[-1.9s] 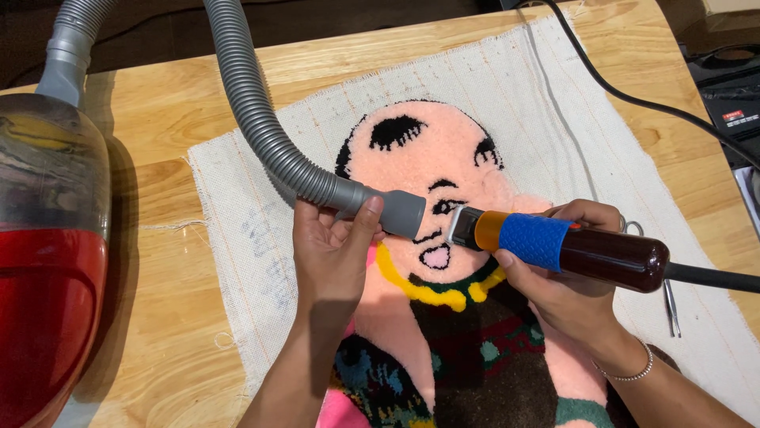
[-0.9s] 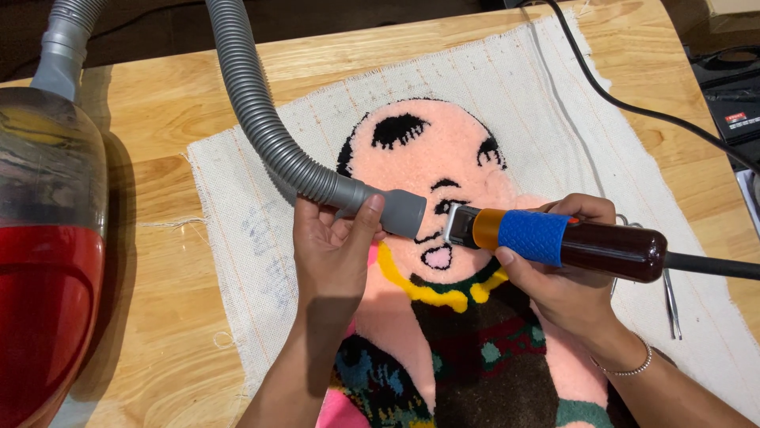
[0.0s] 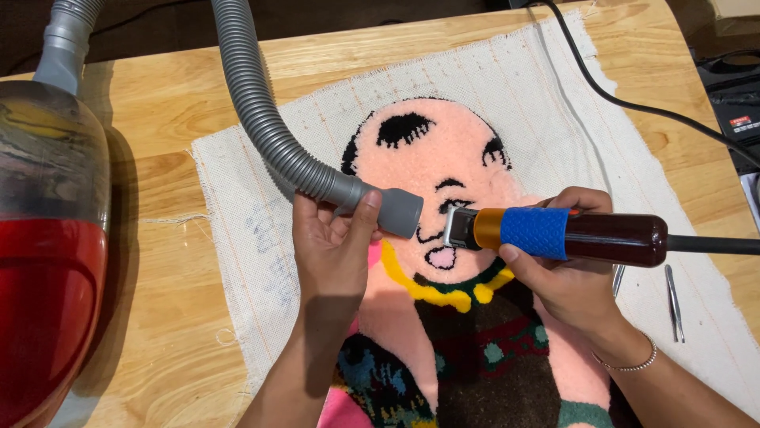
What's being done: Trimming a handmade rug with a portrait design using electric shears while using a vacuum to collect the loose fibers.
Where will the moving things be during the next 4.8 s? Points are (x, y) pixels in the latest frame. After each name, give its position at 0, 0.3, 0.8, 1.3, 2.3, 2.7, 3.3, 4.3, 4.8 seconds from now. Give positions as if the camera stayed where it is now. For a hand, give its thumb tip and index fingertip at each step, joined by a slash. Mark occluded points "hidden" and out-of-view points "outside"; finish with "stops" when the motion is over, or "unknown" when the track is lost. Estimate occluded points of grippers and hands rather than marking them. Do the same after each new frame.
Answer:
gray ribbed vacuum hose with nozzle: (283, 152) (283, 153) (282, 148) (304, 128) (327, 107) (308, 102) (303, 107) (297, 103) (328, 108)
maroon electric shears with blue grip: (555, 234) (550, 232) (578, 215) (608, 189) (601, 185) (617, 186) (545, 133) (648, 155) (617, 157)
left hand: (374, 197)/(351, 179) (372, 196)/(349, 178) (382, 200)/(358, 181) (406, 191)/(373, 165) (385, 152)/(357, 129) (362, 132)/(329, 111) (367, 116)/(374, 119) (372, 149)/(348, 134) (422, 169)/(390, 146)
right hand: (504, 250)/(554, 205) (500, 249)/(547, 203) (526, 231)/(578, 187) (575, 204)/(596, 166) (596, 180)/(582, 170) (633, 177)/(587, 182) (582, 136)/(531, 117) (655, 150)/(643, 169) (610, 145)/(591, 151)

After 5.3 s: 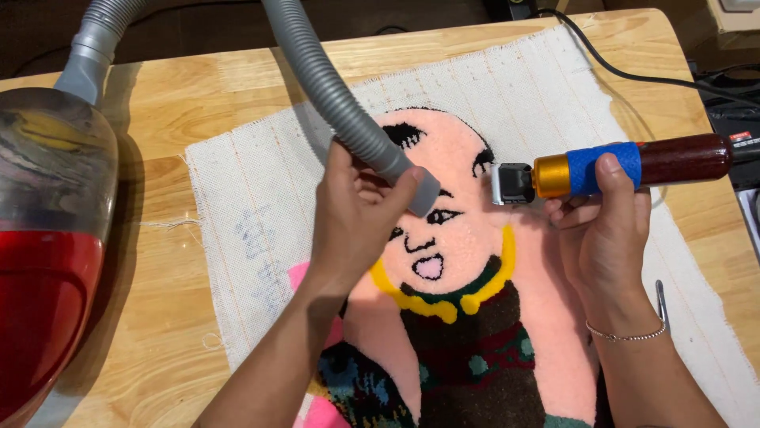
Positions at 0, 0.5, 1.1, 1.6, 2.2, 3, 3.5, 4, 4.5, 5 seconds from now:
gray ribbed vacuum hose with nozzle: (340, 109) (327, 110) (306, 132) (308, 129) (309, 129) (298, 127) (283, 127) (279, 127) stops
maroon electric shears with blue grip: (610, 168) (603, 174) (590, 195) (580, 194) (583, 189) (571, 187) (577, 181) (561, 181) (568, 176) (561, 176)
left hand: (420, 173)/(387, 148) (418, 167)/(384, 141) (396, 177)/(362, 159) (390, 174)/(371, 155) (392, 178)/(379, 162) (382, 172)/(362, 159) (367, 168)/(348, 155) (365, 166)/(346, 158) stops
right hand: (610, 158)/(584, 166) (590, 171)/(588, 161) (549, 201)/(574, 176) (540, 199)/(570, 167) (544, 195)/(565, 166) (534, 190)/(552, 170) (544, 181)/(557, 163) (526, 186)/(543, 163) (537, 175)/(553, 159) (528, 176)/(545, 160)

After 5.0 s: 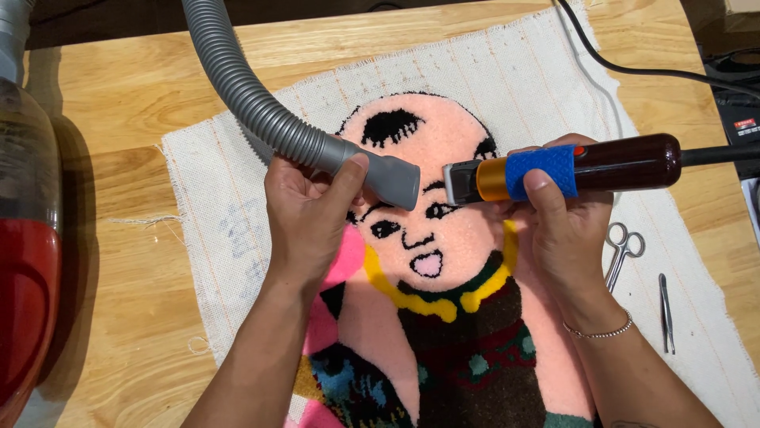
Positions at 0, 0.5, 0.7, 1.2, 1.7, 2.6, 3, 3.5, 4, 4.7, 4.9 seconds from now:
gray ribbed vacuum hose with nozzle: (270, 122) (269, 120) (265, 121) (266, 119) (264, 120) (260, 120) (258, 118) (252, 118) (249, 118) stops
maroon electric shears with blue grip: (562, 170) (550, 166) (569, 162) (555, 165) (539, 162) (534, 160) (546, 156) (530, 155) (523, 149) (517, 146) (514, 145)
left hand: (359, 160)/(339, 150) (360, 159)/(340, 149) (356, 159)/(333, 151) (358, 157)/(340, 150) (354, 156)/(339, 148) (351, 156)/(333, 148) (348, 155)/(328, 147) (337, 156)/(318, 146) (335, 156)/(315, 142) stops
right hand: (529, 170)/(544, 154) (521, 167)/(533, 151) (542, 164)/(556, 145) (524, 167)/(538, 149) (516, 164)/(525, 148) (510, 164)/(519, 144) (526, 160)/(532, 140) (506, 160)/(511, 145) (507, 151)/(507, 136) (498, 152)/(500, 141) (502, 150)/(498, 138)

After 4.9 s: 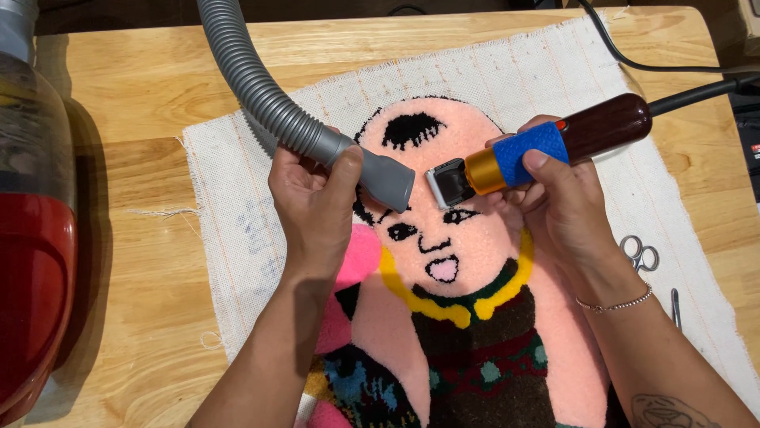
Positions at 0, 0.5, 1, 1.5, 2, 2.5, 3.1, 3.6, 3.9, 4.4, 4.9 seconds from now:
gray ribbed vacuum hose with nozzle: (272, 107) (264, 106) (261, 104) (302, 105) (337, 107) (342, 101) (349, 98) (349, 98) (354, 97) stops
maroon electric shears with blue grip: (540, 150) (544, 150) (533, 145) (565, 133) (629, 156) (621, 186) (609, 192) (610, 192) (623, 196) (617, 203) (608, 202)
left hand: (354, 152)/(337, 137) (349, 149)/(332, 137) (349, 150)/(330, 139) (392, 163)/(375, 148) (425, 178)/(405, 158) (425, 176)/(409, 150) (423, 172)/(404, 129) (424, 170)/(406, 131) (427, 171)/(410, 132) (427, 171)/(405, 124) (424, 169)/(404, 124)
right hand: (527, 155)/(523, 142) (529, 158)/(530, 131) (520, 158)/(518, 143) (564, 126)/(552, 120) (589, 164)/(611, 154) (568, 185)/(584, 200) (557, 182)/(572, 197) (573, 177)/(576, 196) (582, 185)/(581, 198) (565, 207)/(590, 203) (558, 203)/(584, 199)

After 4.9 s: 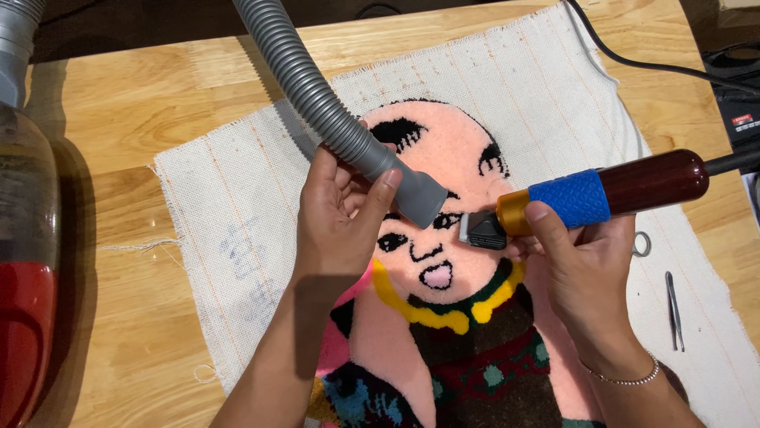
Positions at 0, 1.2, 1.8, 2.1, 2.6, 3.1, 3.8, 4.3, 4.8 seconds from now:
maroon electric shears with blue grip: (585, 196) (578, 195) (582, 189) (572, 187) (582, 180) (570, 173) (564, 168) (572, 176) (562, 177)
right hand: (535, 200)/(561, 193) (532, 197)/(552, 193) (537, 193)/(555, 190) (531, 194)/(556, 183) (538, 189)/(555, 182) (530, 184)/(550, 172) (525, 179)/(548, 173) (533, 188)/(550, 181) (517, 192)/(540, 184)

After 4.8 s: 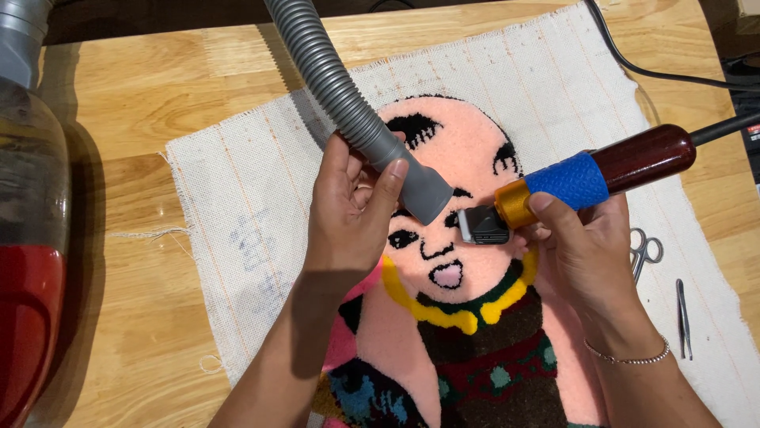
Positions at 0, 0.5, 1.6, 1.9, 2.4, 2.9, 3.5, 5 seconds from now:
gray ribbed vacuum hose with nozzle: (335, 94) (335, 94) (333, 95) (335, 94) (333, 93) (334, 93) (335, 93) (451, 63)
maroon electric shears with blue grip: (577, 181) (582, 177) (562, 169) (560, 169) (567, 169) (564, 172) (561, 173) (615, 176)
left hand: (403, 164)/(389, 131) (402, 163)/(389, 130) (400, 164)/(388, 134) (400, 163)/(391, 141) (399, 162)/(387, 132) (399, 162)/(390, 137) (400, 162)/(390, 136) (475, 167)/(465, 85)
right hand: (531, 195)/(554, 187) (538, 190)/(558, 178) (527, 181)/(548, 170) (525, 182)/(542, 176) (530, 184)/(551, 174) (529, 187)/(549, 174) (521, 188)/(546, 175) (610, 159)/(573, 168)

